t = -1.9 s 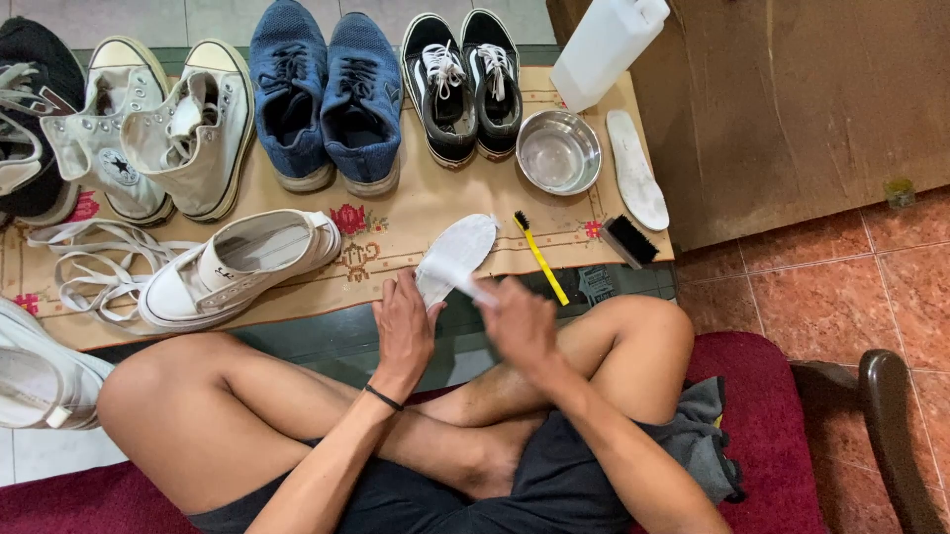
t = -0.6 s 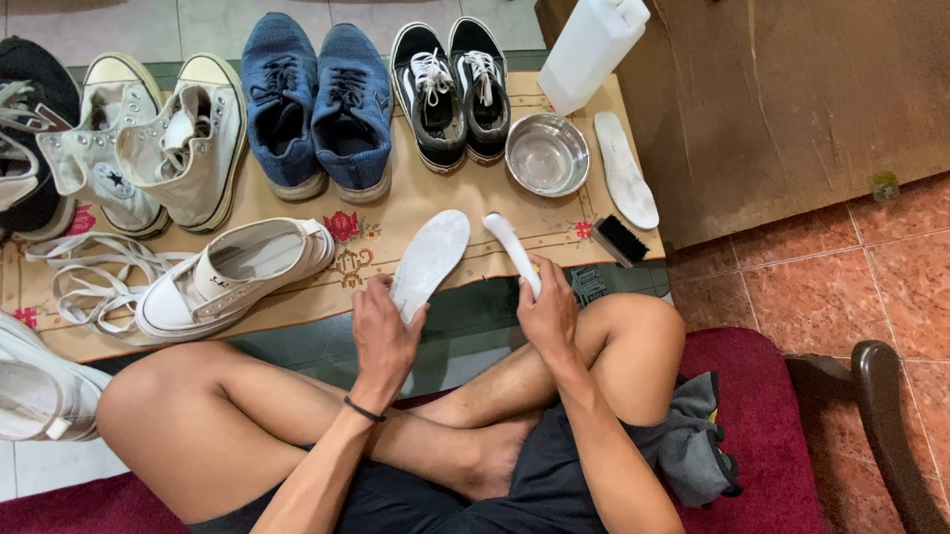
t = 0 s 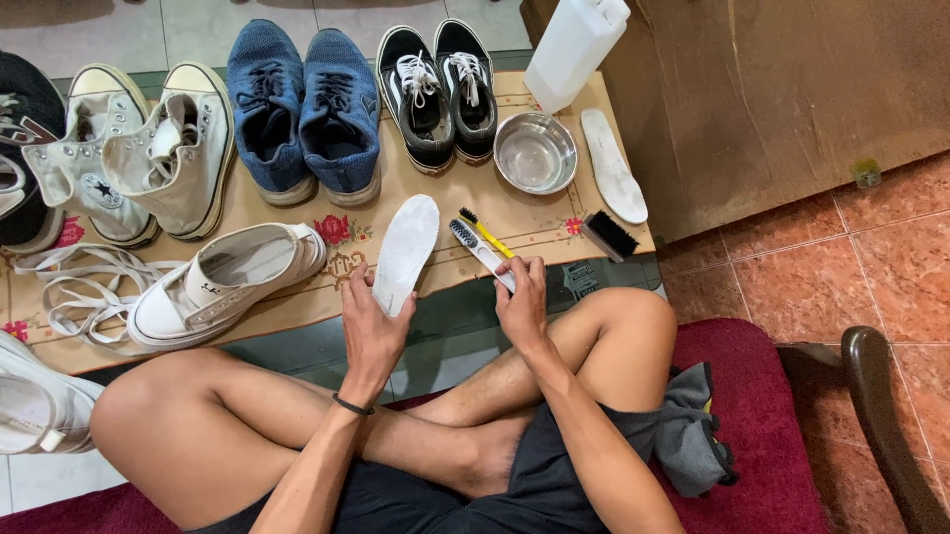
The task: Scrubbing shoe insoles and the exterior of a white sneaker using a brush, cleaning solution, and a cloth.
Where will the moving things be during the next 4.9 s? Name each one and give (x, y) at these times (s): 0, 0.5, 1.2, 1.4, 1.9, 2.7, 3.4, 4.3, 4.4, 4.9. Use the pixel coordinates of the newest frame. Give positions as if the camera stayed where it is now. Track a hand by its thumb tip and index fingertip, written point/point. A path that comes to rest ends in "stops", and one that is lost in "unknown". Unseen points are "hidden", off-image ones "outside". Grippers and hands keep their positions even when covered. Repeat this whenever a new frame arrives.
white insole: (404, 255) (404, 256) (461, 301) (480, 308) (501, 308) (461, 367) (442, 321) (390, 278) (394, 283) (413, 283)
white cleaning brush: (487, 255) (498, 267) (498, 267) (498, 267) (498, 267) (498, 267) (498, 267) (479, 252) (485, 250) (559, 168)
gray and yellow cloth: (692, 432) (692, 432) (674, 378) (487, 320) (469, 311) (487, 289) (727, 366) (718, 439) stops
left hand: (412, 296)/(363, 262) (415, 300)/(372, 273) (478, 349)/(438, 311) (473, 373)/(471, 303) (476, 370)/(474, 342) (489, 377)/(492, 311) (448, 310)/(447, 278) (328, 267)/(320, 267) (334, 276)/(314, 261) (382, 314)/(363, 307)
right hand: (498, 283)/(500, 274) (528, 292)/(536, 275) (661, 394)/(689, 348) (503, 366)/(499, 310) (486, 320)/(462, 299) (480, 316)/(485, 300) (755, 331)/(778, 322) (502, 282)/(504, 268) (510, 277)/(512, 263) (564, 200)/(575, 173)

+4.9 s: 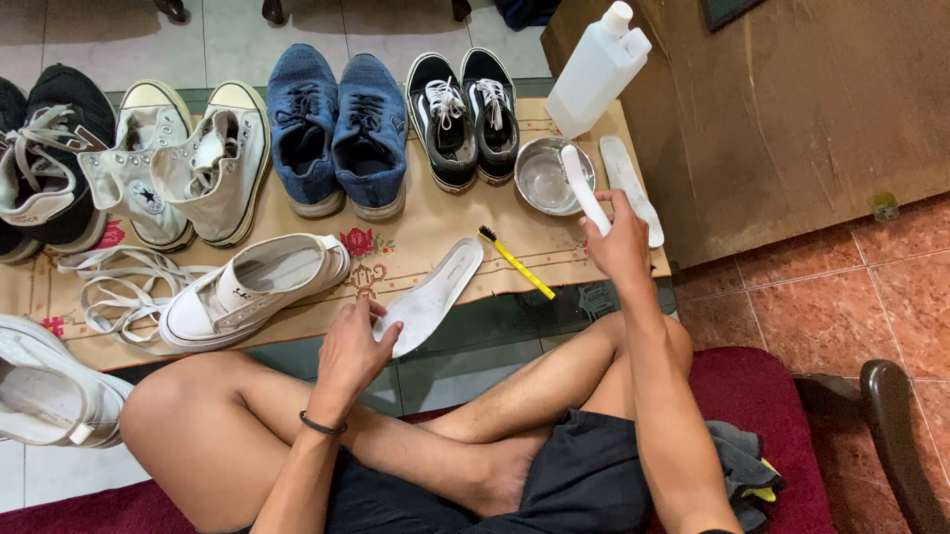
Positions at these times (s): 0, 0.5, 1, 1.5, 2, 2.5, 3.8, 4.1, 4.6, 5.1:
white cleaning brush: (586, 194) (551, 192) (570, 185) (573, 190) (473, 286) (482, 263) (560, 197) (560, 189) (570, 184) (587, 170)
left hand: (400, 327)/(382, 319) (527, 499)/(513, 465) (509, 386)/(519, 371) (427, 338)/(405, 287) (436, 340)/(411, 295) stops
right hand: (582, 223)/(593, 198) (570, 215)/(573, 200) (579, 212)/(585, 187) (566, 217)/(569, 195) (491, 312)/(488, 301) (503, 284)/(502, 272) (569, 218)/(573, 205) (573, 207)/(575, 199) (575, 211)/(581, 196) (581, 197)/(591, 185)

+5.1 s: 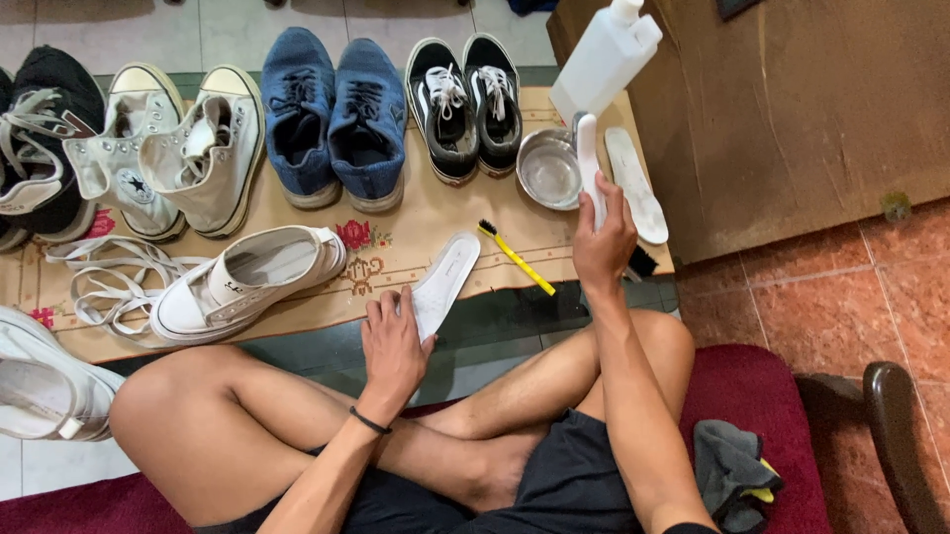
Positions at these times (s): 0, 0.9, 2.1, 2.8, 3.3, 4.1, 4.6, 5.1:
white cleaning brush: (592, 171) (580, 187) (476, 272) (479, 266) (484, 269) (482, 270) (470, 288) (493, 269)
right hand: (584, 193)/(595, 180) (574, 207)/(583, 194) (488, 289)/(486, 277) (489, 286)/(487, 274) (495, 286)/(496, 275) (494, 290)/(491, 280) (481, 305)/(479, 290) (499, 283)/(502, 274)

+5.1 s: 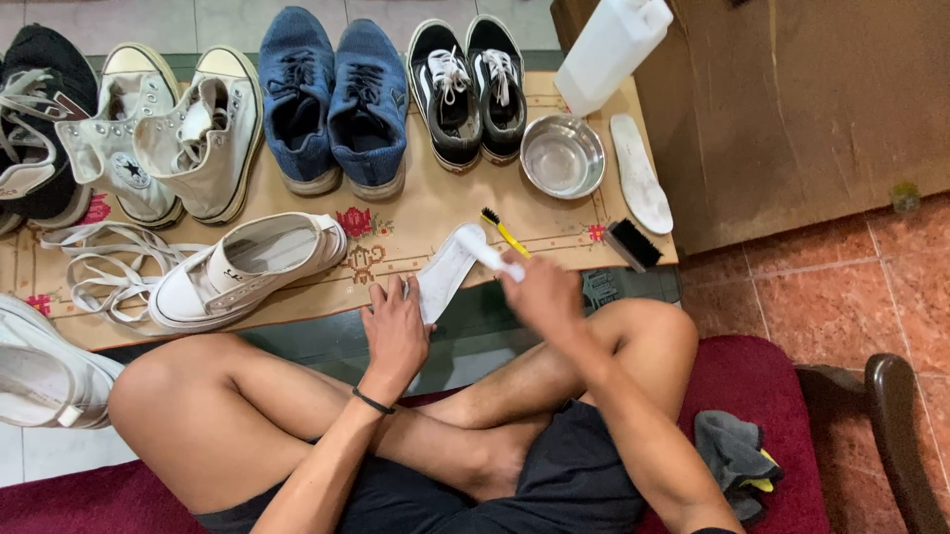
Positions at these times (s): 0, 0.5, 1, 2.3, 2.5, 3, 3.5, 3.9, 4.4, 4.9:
white cleaning brush: (497, 261) (509, 255) (500, 254) (490, 265) (487, 268) (492, 258) (498, 272) (478, 301) (482, 289) (492, 282)
right hand: (503, 275)/(506, 266) (517, 269)/(520, 260) (508, 270)/(510, 259) (496, 281)/(499, 268) (496, 278)/(498, 265) (501, 271)/(502, 260) (505, 289)/(508, 277) (486, 314)/(489, 302) (491, 303)/(492, 292) (500, 293)/(501, 283)

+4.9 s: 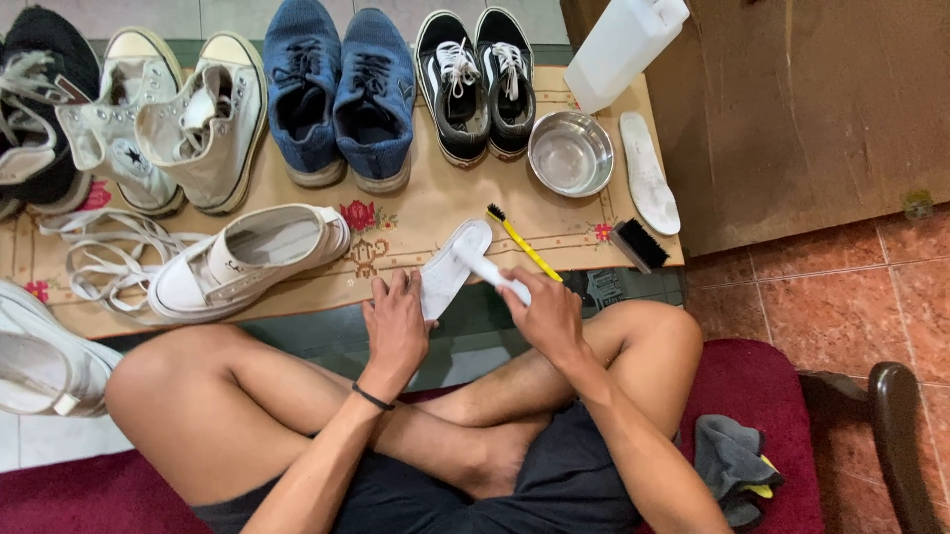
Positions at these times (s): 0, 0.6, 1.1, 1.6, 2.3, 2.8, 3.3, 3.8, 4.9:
white cleaning brush: (496, 277) (468, 305) (465, 301) (479, 281) (468, 281) (470, 280) (475, 274) (498, 253) (505, 251)
right hand: (503, 288)/(505, 278) (478, 320)/(481, 309) (474, 318)/(478, 304) (490, 294)/(493, 282) (476, 298)/(477, 285) (477, 295)/(478, 282) (485, 289)/(486, 276) (507, 268)/(511, 257) (514, 274)/(516, 263)

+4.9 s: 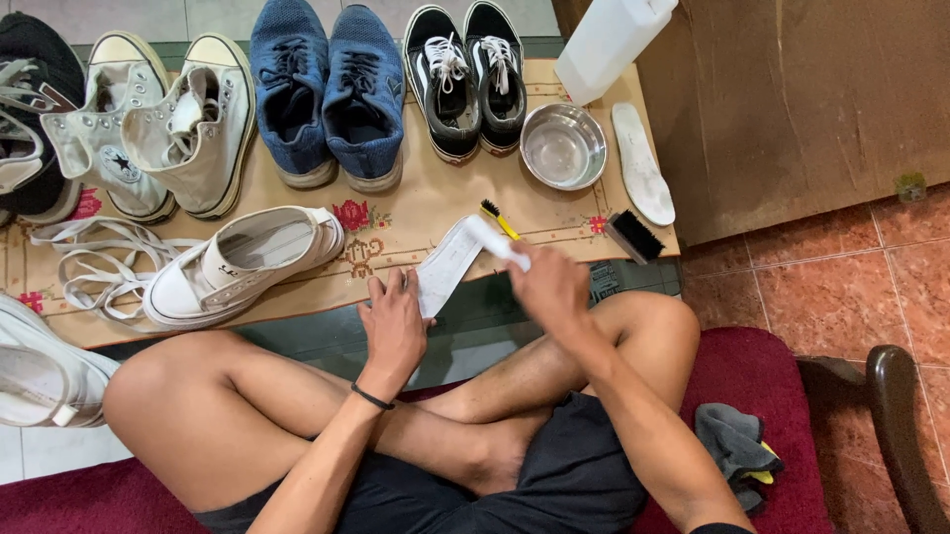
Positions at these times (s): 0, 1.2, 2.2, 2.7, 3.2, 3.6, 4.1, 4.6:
white insole: (442, 271) (442, 273) (441, 272) (442, 272) (444, 268) (442, 270) (428, 277) (454, 287)
white cleaning brush: (500, 248) (488, 253) (472, 265) (458, 286) (493, 257) (460, 297) (560, 236) (558, 235)
right hand: (510, 270)/(512, 259) (498, 269)/(494, 255) (480, 281)/(482, 269) (467, 304)/(469, 288) (497, 272)/(504, 256) (467, 312)/(473, 303) (570, 257)/(570, 243) (560, 271)/(573, 251)

